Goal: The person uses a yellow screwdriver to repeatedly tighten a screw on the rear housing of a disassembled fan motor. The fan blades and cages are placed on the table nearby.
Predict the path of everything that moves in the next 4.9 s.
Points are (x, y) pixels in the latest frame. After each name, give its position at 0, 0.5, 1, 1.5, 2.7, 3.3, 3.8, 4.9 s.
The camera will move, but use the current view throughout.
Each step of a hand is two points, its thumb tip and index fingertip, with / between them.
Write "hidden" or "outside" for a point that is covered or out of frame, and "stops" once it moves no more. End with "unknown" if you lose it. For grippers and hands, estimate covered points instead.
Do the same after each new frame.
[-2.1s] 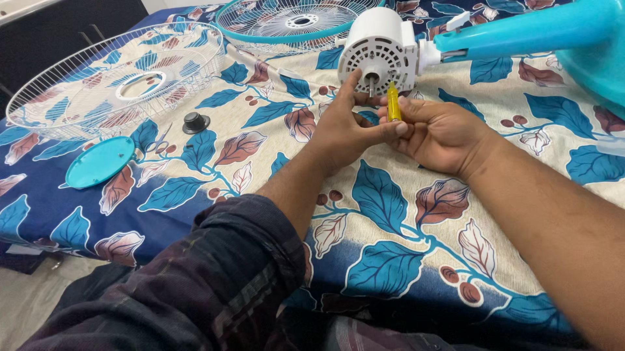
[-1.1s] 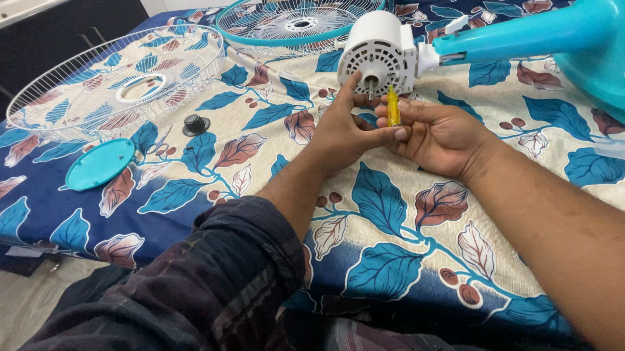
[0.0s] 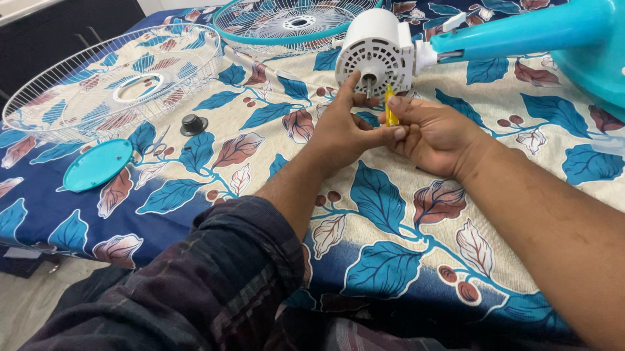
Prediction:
yellow screwdriver: (390, 102) (390, 102) (390, 102) (390, 103) (410, 90) (410, 89) (415, 80) (425, 68)
left hand: (401, 135)/(354, 72) (396, 129)/(352, 72) (396, 130)/(350, 70) (396, 131)/(351, 72) (377, 98)/(378, 104) (376, 99)/(380, 106) stops
right hand: (398, 96)/(387, 107) (403, 103)/(383, 105) (400, 100)/(378, 103) (401, 92)/(381, 101) (412, 101)/(418, 92) (411, 98)/(412, 82) (418, 89)/(411, 74) (433, 73)/(436, 67)

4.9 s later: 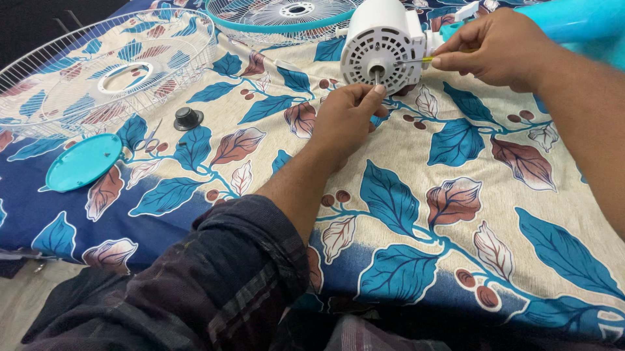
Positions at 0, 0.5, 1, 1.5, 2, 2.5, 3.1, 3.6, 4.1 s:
yellow screwdriver: (428, 59) (423, 58) (425, 55) (418, 95) (390, 107) (385, 112) (385, 113) (387, 110) (387, 105)
left hand: (382, 89)/(386, 99) (382, 88)/(387, 98) (381, 89)/(386, 98) (381, 90)/(380, 99) (400, 134)/(373, 76) (398, 144)/(383, 76) (398, 151)/(383, 76) (401, 144)/(384, 80) (399, 144)/(383, 76)
right hand: (437, 65)/(440, 59) (427, 65)/(436, 50) (434, 64)/(435, 58) (409, 77)/(403, 95) (394, 86)/(380, 97) (387, 85)/(375, 99) (386, 82)/(373, 99) (390, 96)/(372, 101) (392, 96)/(375, 102)

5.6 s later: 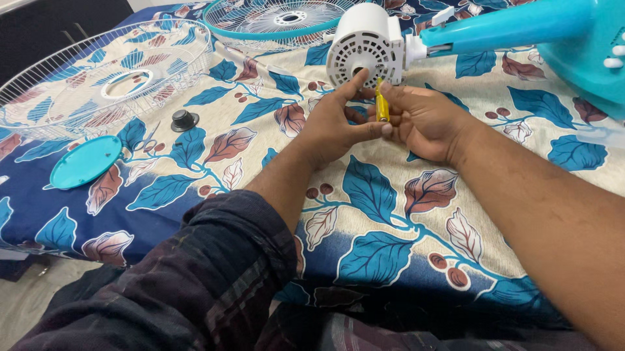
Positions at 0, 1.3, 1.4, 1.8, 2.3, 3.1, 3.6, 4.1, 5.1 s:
yellow screwdriver: (382, 102) (384, 98) (384, 99) (383, 98) (380, 99) (383, 109) (403, 84) (414, 67) (415, 55)
left hand: (389, 132)/(366, 69) (391, 131)/(367, 67) (391, 133)/(366, 71) (391, 132)/(365, 71) (392, 131)/(365, 72) (388, 118)/(344, 77) (366, 105)/(345, 96) (371, 92)/(358, 92) (373, 87)/(367, 95)
right hand: (389, 84)/(374, 97) (395, 93)/(372, 97) (391, 87)/(376, 96) (386, 88)/(373, 91) (385, 82)/(368, 93) (382, 113)/(372, 99) (404, 95)/(401, 83) (414, 76)/(407, 59) (416, 66)/(422, 54)

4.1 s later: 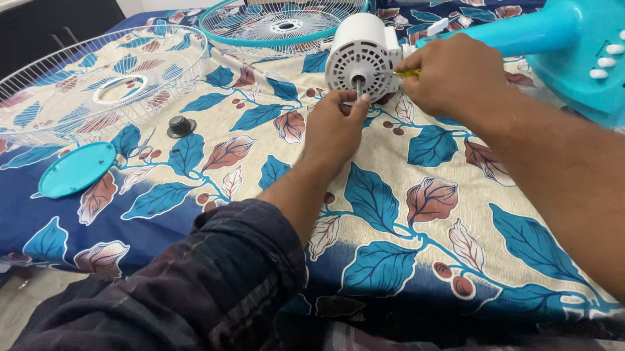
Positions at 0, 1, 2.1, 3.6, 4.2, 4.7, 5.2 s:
yellow screwdriver: (407, 73) (408, 61) (385, 94) (330, 104) (319, 105) (325, 103) (324, 104)
left hand: (367, 97)/(354, 97) (368, 92)/(362, 100) (360, 88)/(357, 110) (333, 118)/(320, 109) (311, 103)/(307, 104) (326, 107)/(319, 100) (329, 110)/(318, 102)
right hand: (407, 82)/(401, 66) (409, 72)/(414, 60) (387, 98)/(385, 107) (360, 143)/(366, 137) (316, 88)/(298, 93) (332, 89)/(314, 94) (333, 89)/(311, 92)

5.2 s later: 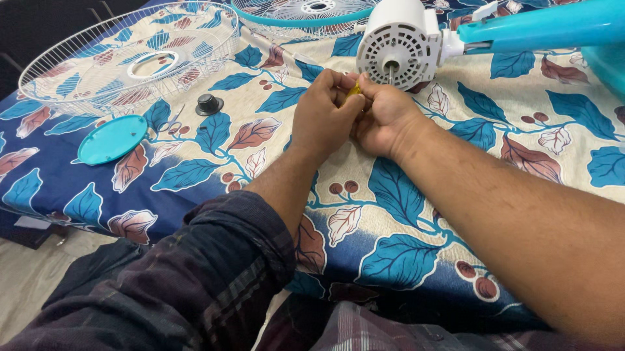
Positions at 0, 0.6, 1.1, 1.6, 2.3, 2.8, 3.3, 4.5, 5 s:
yellow screwdriver: (354, 90) (358, 92) (365, 93) (371, 91) (369, 86) (369, 86) (369, 86) (368, 93) (364, 84)
left hand: (359, 96)/(348, 87) (365, 100)/(352, 91) (368, 109)/(360, 91) (381, 114)/(350, 86) (374, 108)/(351, 73) (371, 106)/(353, 76) (371, 103)/(354, 76) (376, 116)/(359, 105) (361, 94)/(364, 101)
right hand: (365, 74)/(342, 76) (367, 77)/(342, 77) (377, 76)/(351, 77) (382, 80)/(360, 83) (373, 82)/(365, 93) (363, 79)/(364, 87) (368, 84)/(358, 91) (388, 74)/(385, 97) (384, 77)/(384, 98)

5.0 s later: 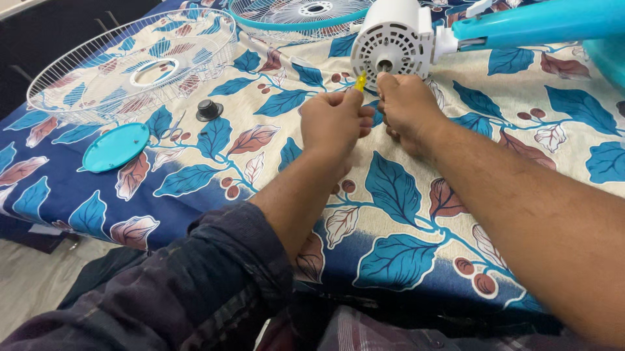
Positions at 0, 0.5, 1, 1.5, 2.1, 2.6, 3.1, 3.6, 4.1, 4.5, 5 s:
yellow screwdriver: (360, 84) (358, 88) (363, 89) (358, 79) (358, 87) (354, 84) (360, 92) (359, 89) (364, 90) (354, 92) (356, 99)
left hand: (358, 93)/(361, 101) (349, 87)/(361, 93) (364, 76)/(366, 91) (363, 75)/(349, 91) (367, 77)/(357, 99) (350, 73)/(364, 81) (352, 84)/(368, 95) (351, 81)/(355, 97) (365, 118)/(361, 101) (351, 115)/(347, 102) (355, 119)/(348, 106)
right hand: (380, 77)/(381, 97) (380, 77)/(378, 98) (378, 79)/(376, 102) (377, 79)/(378, 100) (379, 78)/(384, 99) (378, 78)/(382, 99) (389, 73)/(393, 101) (358, 96)/(345, 107) (359, 84)/(352, 94) (361, 102)/(345, 104) (361, 94)/(351, 104)

